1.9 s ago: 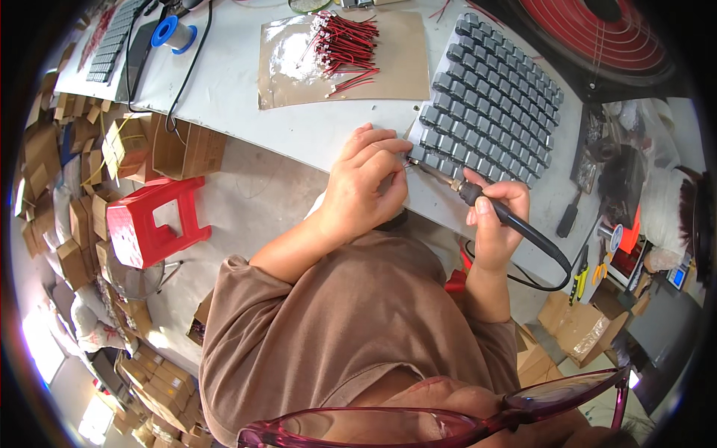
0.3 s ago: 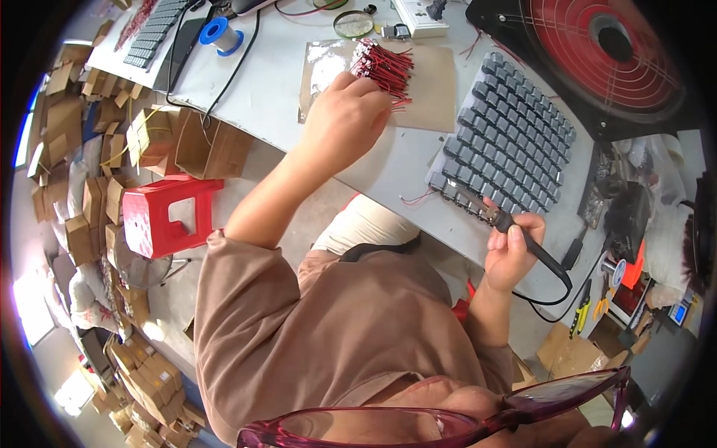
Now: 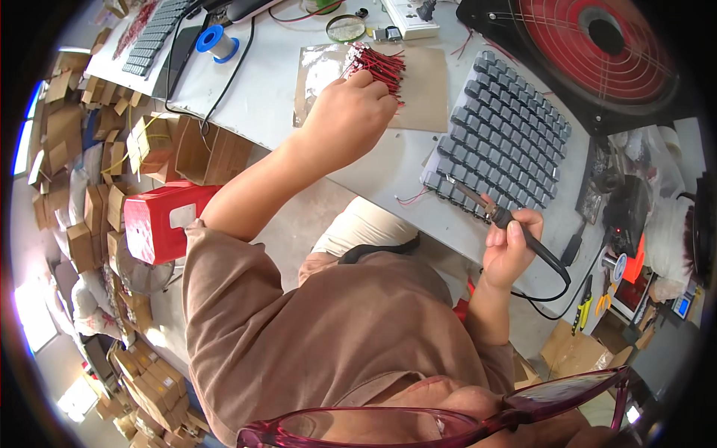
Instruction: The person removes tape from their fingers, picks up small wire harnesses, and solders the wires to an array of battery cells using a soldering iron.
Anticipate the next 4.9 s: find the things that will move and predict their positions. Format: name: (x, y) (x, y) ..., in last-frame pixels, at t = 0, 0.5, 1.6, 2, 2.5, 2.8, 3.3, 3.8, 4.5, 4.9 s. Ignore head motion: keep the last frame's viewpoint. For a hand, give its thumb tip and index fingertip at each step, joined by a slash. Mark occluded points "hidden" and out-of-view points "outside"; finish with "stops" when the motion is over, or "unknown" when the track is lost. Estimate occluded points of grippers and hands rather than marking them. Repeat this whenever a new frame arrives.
black-handled soldering iron: (514, 227) (515, 224) (502, 241) (498, 240) (498, 239) (496, 238) (507, 240) (513, 243) (509, 245) (504, 245)
small red and black wire harness: hidden (380, 100) (417, 199) (418, 199) (418, 198) (419, 198) (418, 197) (418, 200) (433, 205) (442, 199)
left hand: (379, 117)/(380, 114) (383, 105)/(381, 98) (424, 200)/(424, 195) (424, 200)/(425, 196) (426, 199)/(425, 196) (426, 199)/(425, 196) (423, 199)/(424, 193) (421, 212)/(419, 194) (425, 210)/(429, 202) (428, 201)/(444, 194)
right hand: (516, 223)/(518, 215) (518, 219)/(517, 212) (498, 233)/(509, 230) (493, 233)/(506, 230) (492, 233)/(504, 230) (491, 233)/(504, 229) (506, 233)/(515, 230) (512, 237)/(520, 232) (508, 238)/(517, 235) (500, 238)/(512, 237)

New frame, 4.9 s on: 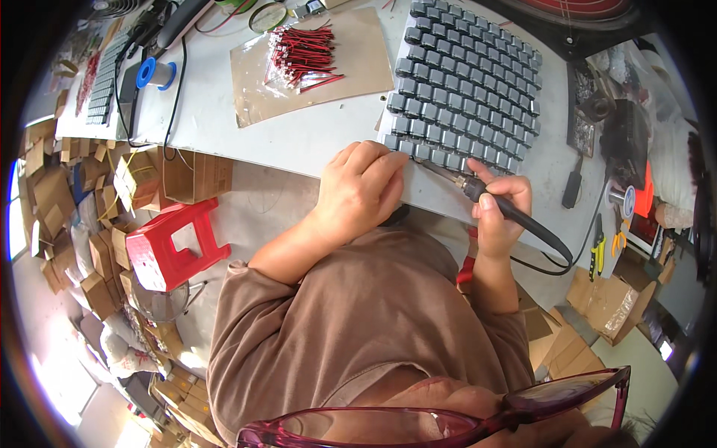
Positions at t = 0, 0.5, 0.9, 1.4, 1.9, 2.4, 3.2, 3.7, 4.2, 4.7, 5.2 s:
black-handled soldering iron: (490, 198) (489, 199) (488, 199) (485, 200) (495, 200) (501, 195) (508, 194) stops
small red and black wire harness: (404, 161) (403, 161) (403, 162) (404, 164) (395, 170) (386, 175) stops
small red and black wire harness: hidden hidden hidden hidden hidden hidden (379, 114) (354, 88) (350, 77) (354, 68) (354, 68)
left hand: (394, 167)/(407, 155) (395, 170)/(399, 166) (394, 171)/(399, 166) (397, 169)/(400, 166) (400, 170)/(402, 164) (323, 87)/(325, 82) (369, 114)/(368, 107) (345, 86)/(343, 84) (345, 77)/(337, 77) (340, 58)/(338, 58) (353, 67)/(356, 65)
right hand: (483, 191)/(497, 187) (484, 192)/(497, 188) (481, 191)/(495, 188) (479, 193)/(493, 190) (495, 192)/(503, 186) (501, 189)/(509, 184) (505, 187)/(513, 183) stops

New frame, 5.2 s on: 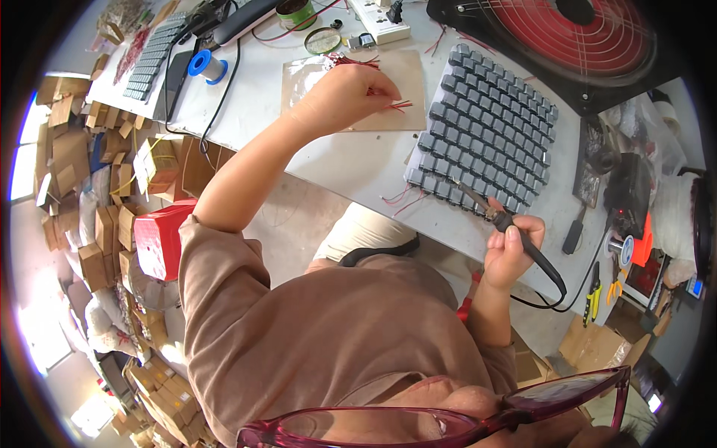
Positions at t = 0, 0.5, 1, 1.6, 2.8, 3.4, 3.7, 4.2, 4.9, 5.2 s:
black-handled soldering iron: (513, 231) (513, 231) (513, 232) (503, 241) (496, 241) (495, 241) (504, 243) (509, 245) (503, 246) (502, 245)
small red and black wire harness: hidden hidden (410, 141) (411, 201) hidden (410, 202) (409, 201) (410, 202) (422, 207) (423, 208)
left hand: (392, 103)/(394, 101) (389, 97)/(384, 95) (406, 139)/(413, 131) (418, 201)/(418, 196) unknown
right hand: (513, 226)/(519, 222) (513, 225)/(520, 220) (512, 226)/(520, 221) (501, 234)/(510, 230) (492, 232)/(504, 231) (491, 232)/(504, 231) (503, 235)/(512, 234) (507, 238)/(515, 236) (499, 238)/(510, 236) (498, 238)/(509, 236)

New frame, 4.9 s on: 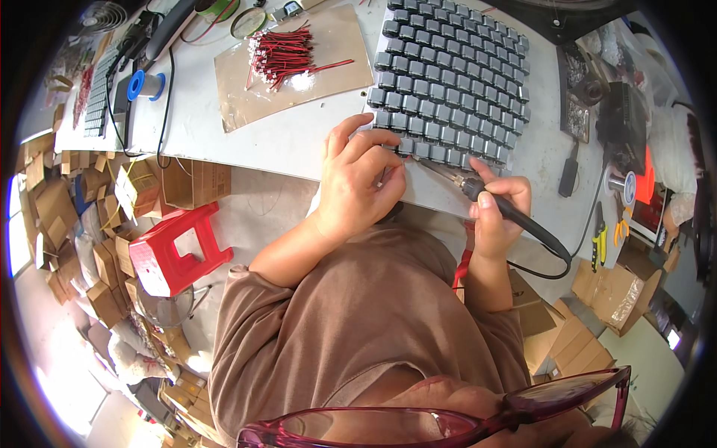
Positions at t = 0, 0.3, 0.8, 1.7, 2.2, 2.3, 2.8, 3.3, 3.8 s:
left hand: (393, 167)/(396, 164) (394, 167)/(397, 165) (392, 168)/(395, 163) (383, 171)/(382, 169) (385, 168)/(385, 166) stops

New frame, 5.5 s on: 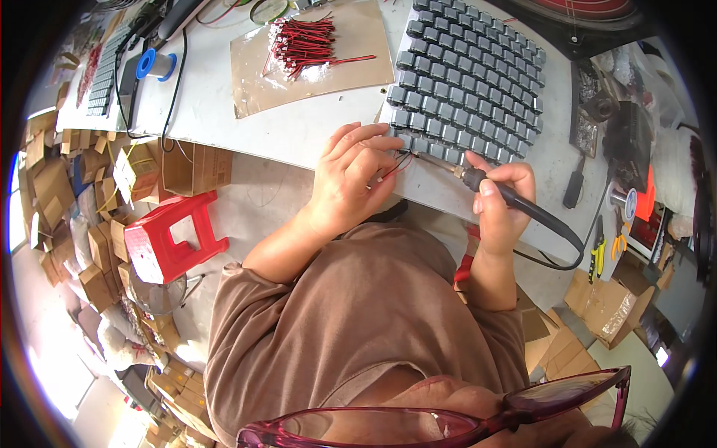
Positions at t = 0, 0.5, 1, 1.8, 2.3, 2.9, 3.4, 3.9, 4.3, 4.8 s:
black-handled soldering iron: (492, 187) (489, 187) (499, 190) (508, 189) (505, 195) (498, 200) (496, 200) (500, 203) (508, 202) (514, 198)
small red and black wire harness: (391, 169) (393, 170) (398, 167) (404, 163) (396, 165) (408, 170) (405, 168) (406, 170) (407, 172) (407, 176)
right hand: (484, 178)/(496, 174) (480, 182)/(493, 175) (493, 181)/(504, 177) (505, 183)/(513, 177) (500, 186)/(511, 182) (490, 193)/(503, 188) (488, 195)/(501, 188) (495, 195)/(508, 192) (509, 194)/(516, 190) (513, 192)/(520, 187)

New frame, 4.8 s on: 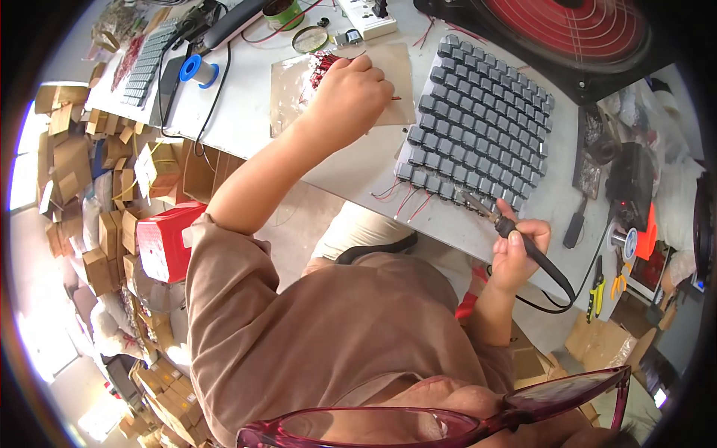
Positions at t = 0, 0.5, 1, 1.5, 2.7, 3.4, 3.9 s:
small red and black wire harness: (390, 97) (387, 74) (398, 89) (427, 200) (421, 204) (422, 203) (428, 198)
left hand: (375, 100)/(376, 98) (384, 74)/(381, 69) (397, 94)/(395, 87) (425, 203)/(430, 198) (421, 205)/(425, 201) (421, 204)/(429, 198) (413, 211)/(427, 205)
right hand: (516, 231)/(524, 226) (515, 227)/(524, 224) (516, 227)/(523, 224) (508, 236)/(520, 233) (498, 235)/(510, 233) (506, 234)/(517, 231) (512, 234)/(520, 231)

